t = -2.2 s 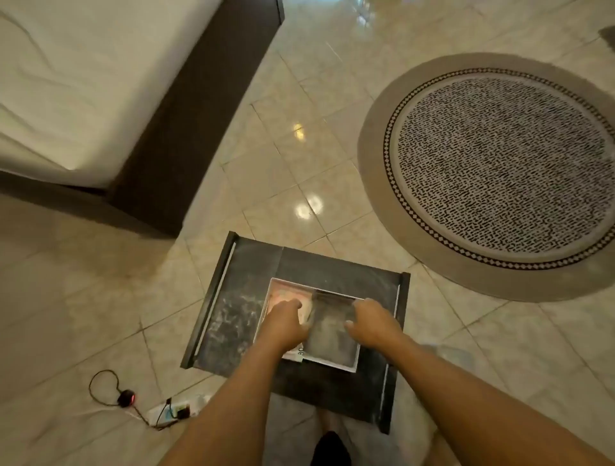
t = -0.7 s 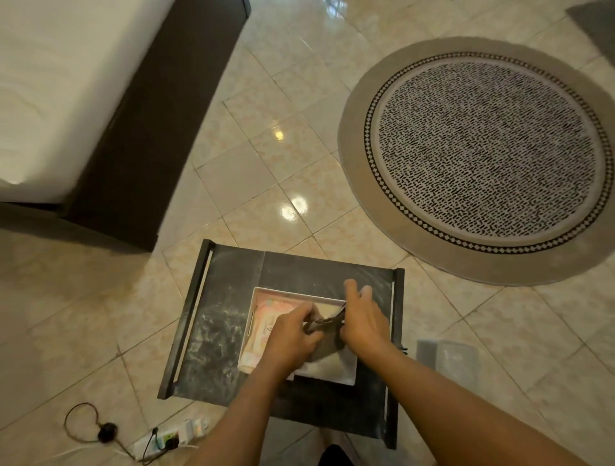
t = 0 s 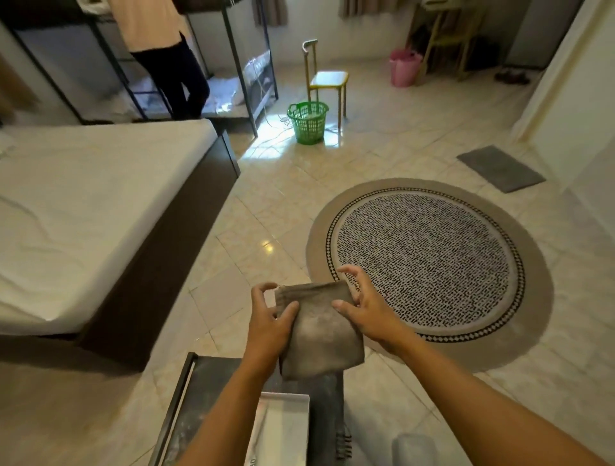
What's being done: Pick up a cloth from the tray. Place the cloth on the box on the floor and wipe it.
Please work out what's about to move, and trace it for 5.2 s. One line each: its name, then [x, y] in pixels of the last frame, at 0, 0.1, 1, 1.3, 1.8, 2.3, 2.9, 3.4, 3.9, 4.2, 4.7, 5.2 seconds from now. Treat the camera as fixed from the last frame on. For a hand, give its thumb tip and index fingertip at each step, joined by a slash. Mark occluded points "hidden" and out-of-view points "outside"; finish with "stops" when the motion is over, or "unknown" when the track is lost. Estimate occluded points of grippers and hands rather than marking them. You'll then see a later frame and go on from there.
folded grey cloth: [320, 330] [344, 321] [429, 395] [407, 410] outside outside outside outside outside outside outside outside
small pale lidded plastic box: [414, 451] [414, 451] [414, 451] [414, 451] [414, 451] [414, 451] [414, 451] [414, 451] outside stops
left hand: [296, 299]/[280, 283] [318, 289]/[307, 280] [423, 407]/[405, 361] [401, 415]/[391, 383] outside/[405, 443] outside outside outside/[409, 454] outside/[418, 456] outside/[423, 451] outside/[422, 449] outside/[422, 443]
right hand: [333, 303]/[334, 273] [358, 294]/[353, 275] [456, 409]/[434, 370] [429, 422]/[414, 388] outside/[425, 440] outside outside outside/[435, 445] outside/[427, 442] stops

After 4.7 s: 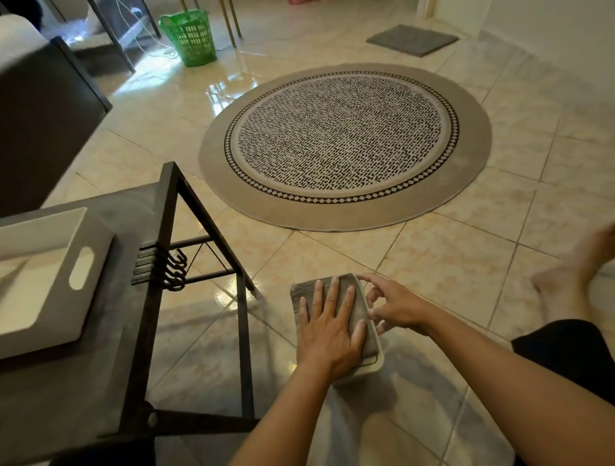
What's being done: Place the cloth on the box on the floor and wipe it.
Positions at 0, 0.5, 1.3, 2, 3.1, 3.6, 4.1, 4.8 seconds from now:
folded grey cloth: [333, 322] [332, 313] [324, 314] [316, 313] [306, 310] [307, 321] [313, 327] [314, 329]
small pale lidded plastic box: [353, 359] [352, 355] [341, 354] [333, 352] [330, 342] [327, 335] [326, 321] [324, 318]
left hand: [362, 318]/[349, 280] [360, 307]/[347, 272] [353, 306]/[339, 273] [344, 305]/[330, 273] [329, 301]/[315, 268] [328, 313]/[313, 280] [341, 321]/[329, 286] [343, 320]/[331, 286]
right hand: [369, 315]/[355, 275] [372, 314]/[353, 271] [361, 311]/[343, 270] [352, 309]/[334, 271] [346, 308]/[331, 270] stops

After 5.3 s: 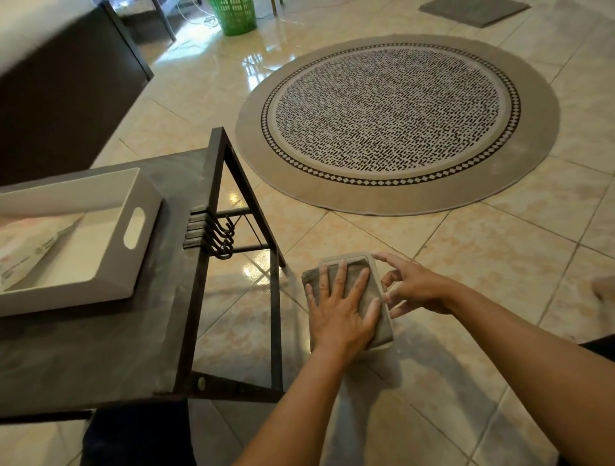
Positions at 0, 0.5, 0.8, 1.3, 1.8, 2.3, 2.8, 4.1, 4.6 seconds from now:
folded grey cloth: [347, 306] [350, 311] [350, 310] [340, 291] [348, 318] [341, 307] [349, 305] [359, 301] [356, 312]
small pale lidded plastic box: [357, 303] [355, 302] [355, 300] [358, 318] [361, 290] [372, 291] [377, 300] [347, 316] [347, 316]
left hand: [375, 299]/[362, 264] [377, 309]/[374, 271] [381, 312]/[371, 273] [369, 284]/[360, 251] [375, 305]/[355, 270] [375, 314]/[373, 277] [386, 303]/[375, 265] [391, 296]/[376, 259] [390, 304]/[377, 268]
right hand: [385, 300]/[368, 253] [387, 301]/[369, 255] [385, 300]/[368, 255] [384, 300]/[370, 254] [384, 307]/[388, 260] [391, 255]/[370, 243] [400, 278]/[380, 257] [400, 299]/[383, 270] [399, 299]/[385, 272]

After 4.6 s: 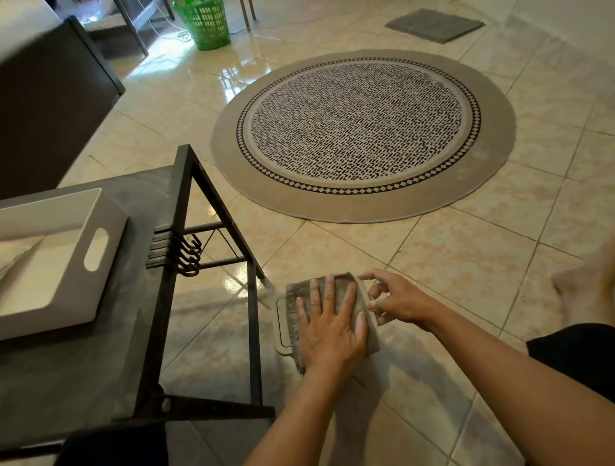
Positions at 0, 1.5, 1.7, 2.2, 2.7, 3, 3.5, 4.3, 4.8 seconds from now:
folded grey cloth: [331, 320] [323, 323] [334, 322] [333, 313] [334, 317] [295, 321] [309, 317] [322, 314] [321, 317]
small pale lidded plastic box: [323, 325] [324, 321] [319, 323] [317, 318] [317, 318] [330, 312] [336, 311] [352, 325] [345, 337]
left hand: [363, 311]/[349, 276] [356, 315]/[339, 280] [366, 312]/[350, 278] [362, 304]/[353, 269] [363, 307]/[351, 273] [322, 305]/[305, 274] [335, 300]/[315, 269] [349, 294]/[327, 266] [349, 301]/[329, 269]
right hand: [372, 304]/[358, 279] [370, 305]/[356, 280] [372, 307]/[357, 277] [372, 310]/[358, 269] [372, 307]/[355, 281] [369, 308]/[355, 279] [366, 308]/[367, 276] [372, 297]/[360, 284] [359, 306]/[338, 273]

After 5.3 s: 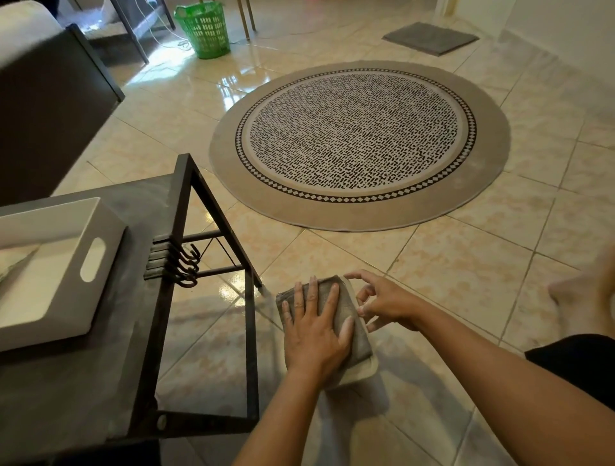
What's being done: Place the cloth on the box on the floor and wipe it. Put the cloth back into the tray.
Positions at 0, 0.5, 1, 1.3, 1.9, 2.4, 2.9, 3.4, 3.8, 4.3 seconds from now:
folded grey cloth: [323, 325] [323, 314] [310, 323] [322, 358] [321, 316] [328, 349] [326, 334] [272, 285] outside [19, 266]
small pale lidded plastic box: [341, 349] [340, 349] [339, 339] [331, 329] [336, 346] [329, 326] [339, 327] stops
left hand: [350, 316]/[332, 278] [350, 306]/[337, 270] [336, 312]/[316, 277] [356, 353]/[337, 311] [350, 307]/[337, 272] [322, 320]/[278, 297] [307, 309]/[302, 310] [248, 245]/[234, 237] outside outside
right hand: [360, 311]/[342, 276] [357, 312]/[344, 279] [356, 314]/[345, 281] [356, 315]/[344, 283] [357, 314]/[343, 280] [359, 316]/[346, 282] [360, 304]/[350, 269] [279, 246]/[286, 206] [25, 241]/outside [48, 247]/[46, 234]

